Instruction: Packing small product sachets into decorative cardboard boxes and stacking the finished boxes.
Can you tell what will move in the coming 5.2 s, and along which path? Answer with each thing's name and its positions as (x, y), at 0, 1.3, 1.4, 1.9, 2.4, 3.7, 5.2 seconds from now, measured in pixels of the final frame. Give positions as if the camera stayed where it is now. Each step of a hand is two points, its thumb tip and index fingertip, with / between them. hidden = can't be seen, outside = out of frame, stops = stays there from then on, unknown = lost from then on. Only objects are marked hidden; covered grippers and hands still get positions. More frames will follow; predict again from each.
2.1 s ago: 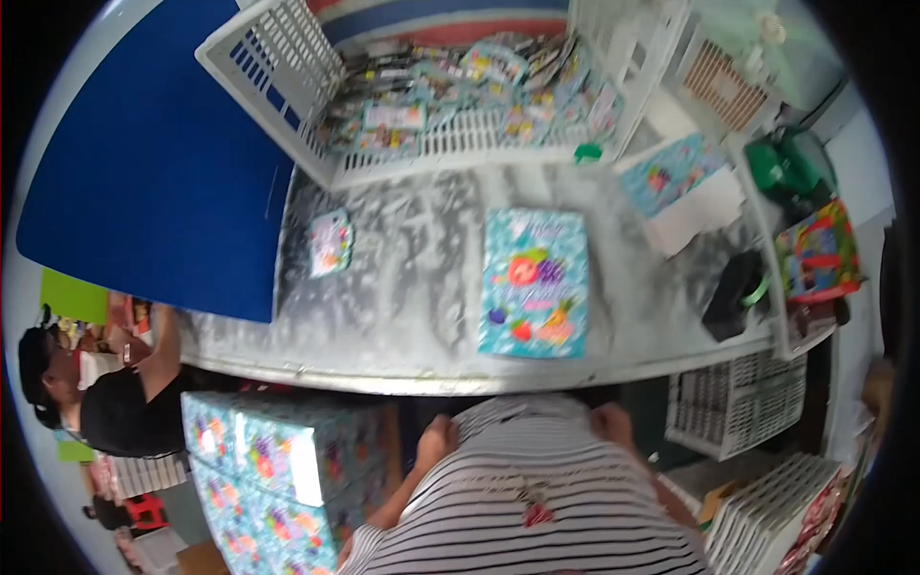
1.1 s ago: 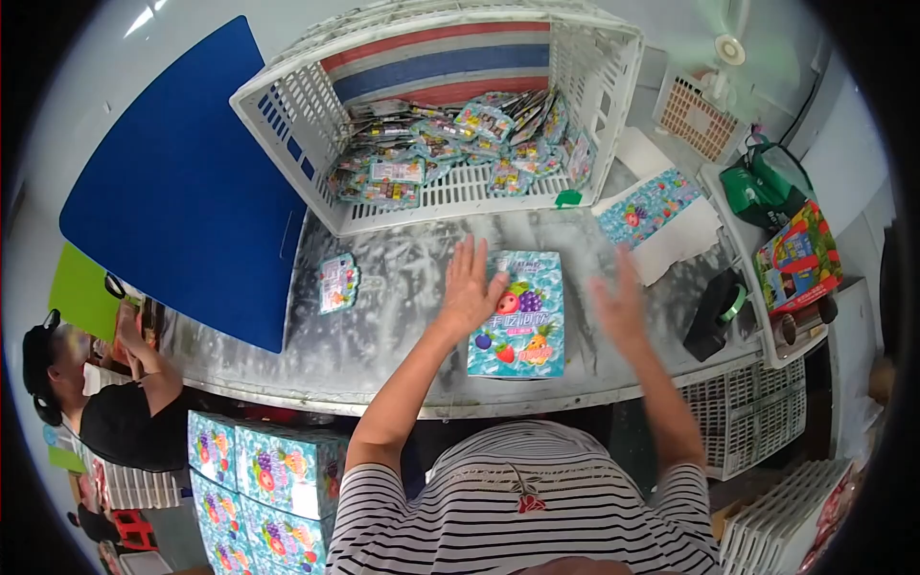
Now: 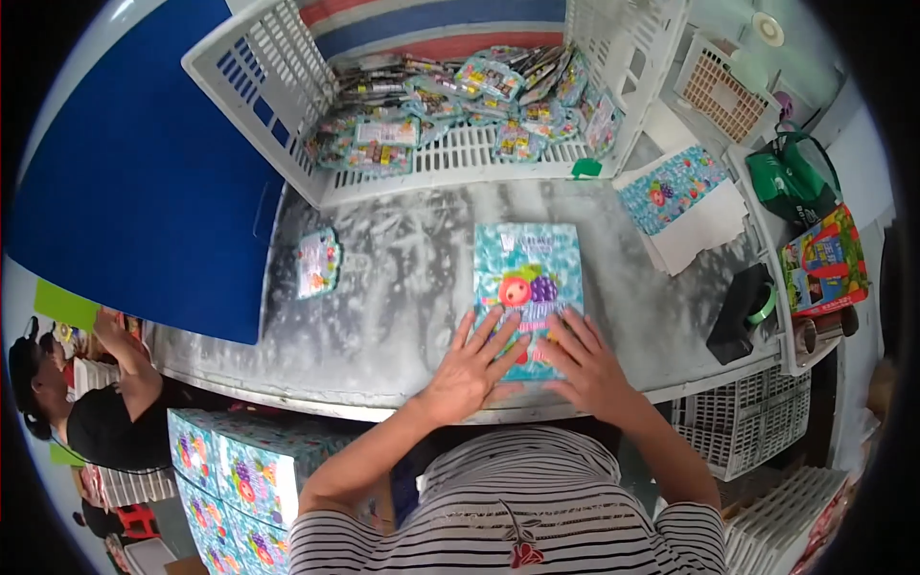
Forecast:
left hand: (517, 389)/(529, 335) (508, 391)/(507, 345) (505, 394)/(491, 340) (501, 379)/(503, 341) (503, 378)/(474, 323) (516, 380)/(529, 343) (511, 357)/(524, 328)
right hand: (548, 387)/(540, 344) (547, 380)/(545, 359) (555, 378)/(557, 347) (536, 374)/(529, 357) (564, 360)/(572, 322) (553, 368)/(546, 350) (748, 339)/(738, 341)

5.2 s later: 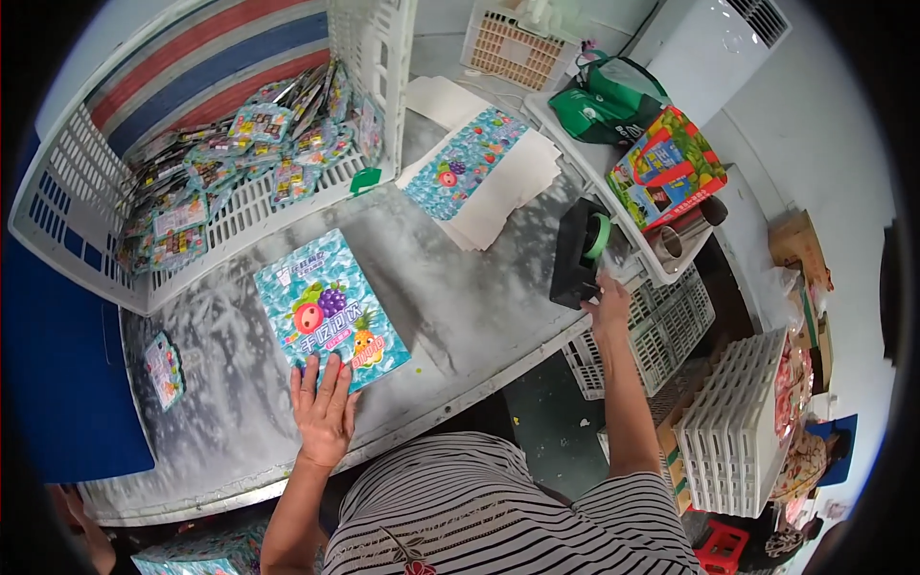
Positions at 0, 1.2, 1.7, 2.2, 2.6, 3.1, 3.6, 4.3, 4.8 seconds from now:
left hand: (351, 396)/(346, 368) (362, 398)/(340, 364) (364, 396)/(361, 361) (371, 400)/(359, 360) (364, 393)/(322, 357) (363, 377)/(283, 345) (362, 395)/(295, 352) (353, 415)/(353, 379) (334, 374)/(295, 330)
right hand: (602, 273)/(593, 279) (372, 391)/(367, 390) (375, 397)/(379, 403) (373, 389)/(377, 391) (448, 322)/(450, 326) (378, 341)/(382, 320) (395, 346)/(400, 312) (403, 380)/(380, 366) (378, 340)/(364, 297)

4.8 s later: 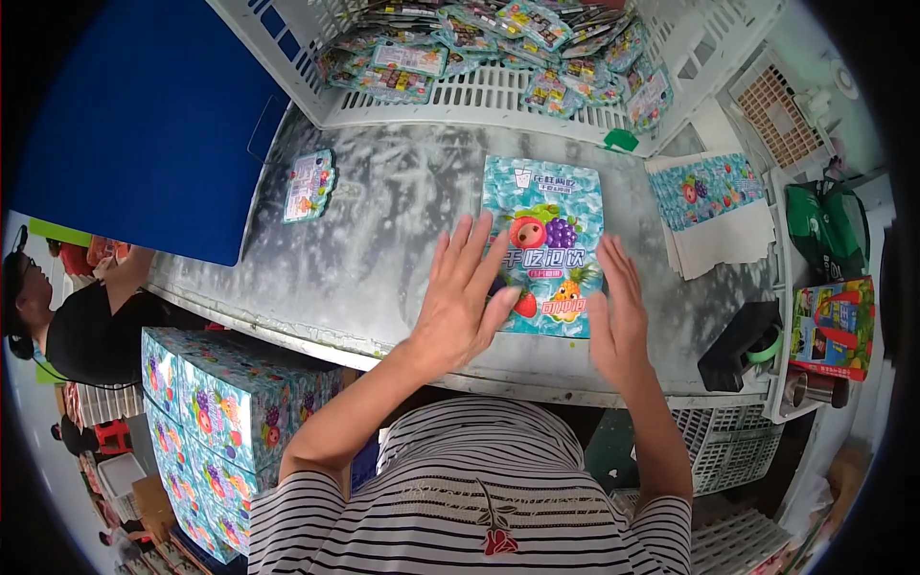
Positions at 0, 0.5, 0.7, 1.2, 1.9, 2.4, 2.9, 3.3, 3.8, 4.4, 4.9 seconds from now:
closed teal fruit-print box: (540, 246) (540, 246) (541, 244) (537, 273) (225, 352) (207, 569) (272, 573) (265, 558) (265, 566) hidden hidden
left hand: (514, 300)/(509, 236) (506, 267)/(471, 222) (496, 256)/(477, 253) (503, 299)/(482, 276) (213, 409)/(232, 372) outside outside outside/(276, 572) (218, 550)/(213, 554) (435, 300)/(439, 264) (638, 245)/(629, 236)
right hand: (577, 299)/(592, 251) (590, 261)/(603, 235) (592, 258)/(583, 252) (599, 287)/(577, 281) (488, 312)/(475, 277) (490, 311)/(481, 285) (499, 300)/(489, 277) (502, 302)/(492, 281) (488, 329)/(474, 312) (664, 241)/(693, 230) (655, 258)/(673, 251)

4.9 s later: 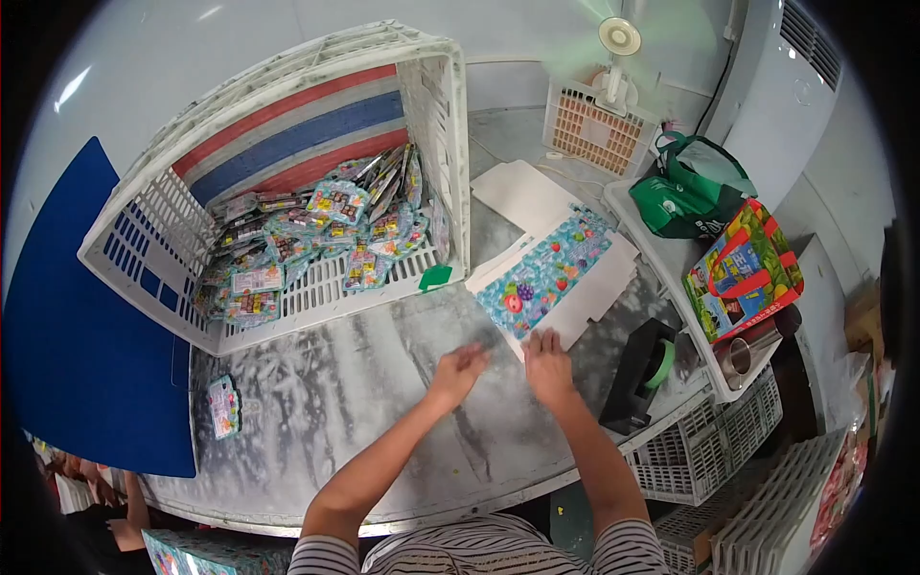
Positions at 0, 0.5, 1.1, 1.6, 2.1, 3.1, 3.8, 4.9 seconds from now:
teal fruit-print carton with open lid: (548, 275) (496, 377) (401, 435) (357, 416) (348, 453) (355, 390) (404, 439) (402, 495)
left hand: (487, 359)/(482, 351) (414, 414)/(418, 416) (284, 461)/(276, 432) (360, 474)/(359, 442) (305, 468)/(312, 448) (351, 462)/(365, 446) (283, 560)/(220, 424) (353, 489)/(355, 455)
right hand: (522, 352)/(538, 335) (566, 405)/(579, 380) (526, 395)/(523, 371) (374, 450)/(391, 398) (458, 440)/(446, 428) (446, 405)/(447, 400) (487, 414)/(491, 399) (519, 505)/(456, 465)

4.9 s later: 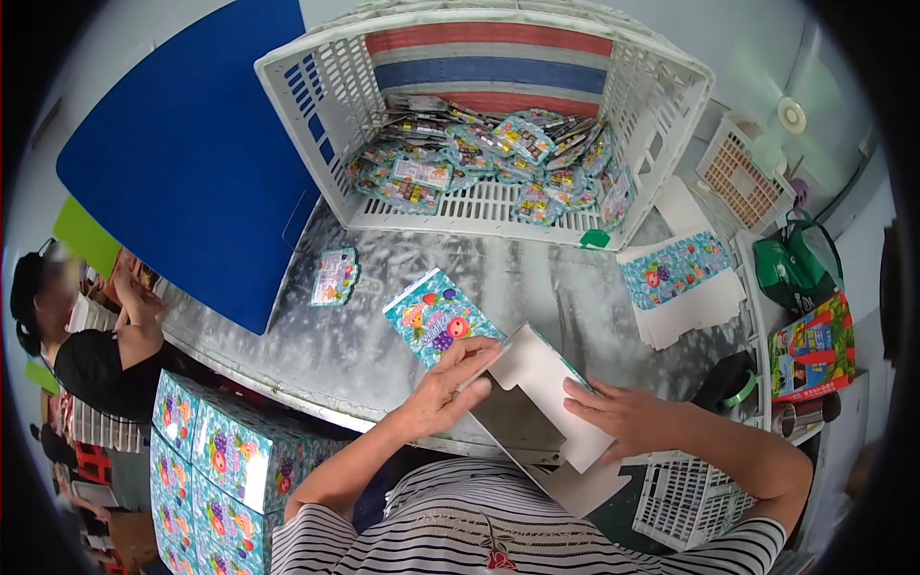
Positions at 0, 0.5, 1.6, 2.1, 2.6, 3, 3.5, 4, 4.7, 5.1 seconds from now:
teal fruit-print carton with open lid: (532, 407) (531, 421) (530, 416) (528, 418) (526, 418) (531, 415) (531, 406) (619, 352) (632, 348) (642, 380)
teal fruit sachet: (335, 277) (335, 277) (335, 277) (335, 277) (335, 277) (335, 277) (335, 277) (335, 277) (336, 272) (390, 263)
left hand: (485, 387)/(500, 355) (470, 407)/(499, 384) (496, 399)/(496, 378) (493, 412)/(494, 401) (482, 411)/(490, 382) (482, 410)/(455, 355) (481, 401)/(456, 357) (472, 378)/(436, 309) (357, 294)/(335, 278) (377, 271)/(385, 280)
right hand: (603, 458)/(571, 401) (640, 437)/(632, 413) (556, 462)/(573, 430) (544, 471)/(553, 441) (543, 468)/(554, 437) (558, 446)/(589, 414) (596, 422)/(584, 406) (700, 426)/(697, 396) (557, 415)/(567, 385) (499, 297)/(507, 258)

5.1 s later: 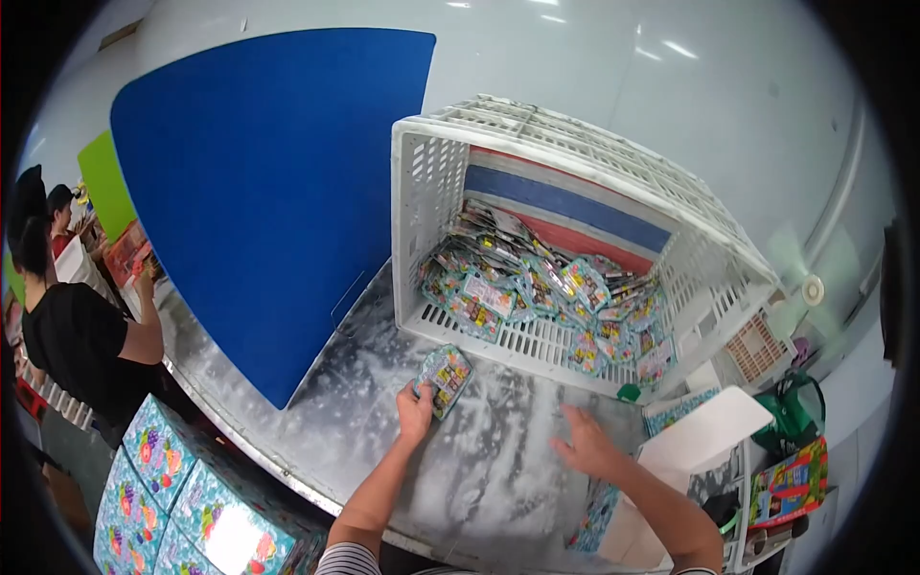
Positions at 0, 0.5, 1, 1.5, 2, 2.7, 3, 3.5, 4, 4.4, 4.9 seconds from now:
teal fruit sachet: (441, 381) (450, 369) (446, 370) (448, 372) (434, 367) (437, 357) (435, 362) (433, 371) stops
bunch of teal sachets: (500, 256) (500, 256) (484, 251) (498, 250) (500, 338) (508, 380) (495, 409) (484, 426) stops
teal fruit sachet: hidden hidden hidden hidden hidden (479, 508) (479, 508) (479, 508) (464, 517) (527, 530) (534, 524)
left hand: (421, 382)/(423, 391) (439, 387)/(439, 392) (438, 394)/(439, 401) (437, 393)/(439, 400) (423, 378)/(422, 375) (426, 378)/(414, 370) (425, 375)/(410, 364) (442, 511)/(433, 479) (460, 540)/(444, 500) (489, 514)/(500, 488) (452, 426)/(435, 396)
right hand: (548, 440)/(560, 405) (486, 272)/(497, 221) (468, 271)/(474, 226) (502, 256)/(489, 229) (519, 383)/(497, 360) (526, 336)/(536, 303) (544, 414)/(542, 385) (519, 571)/(522, 534) (480, 544)/(498, 515) (502, 559)/(533, 518) (545, 549)/(546, 547)

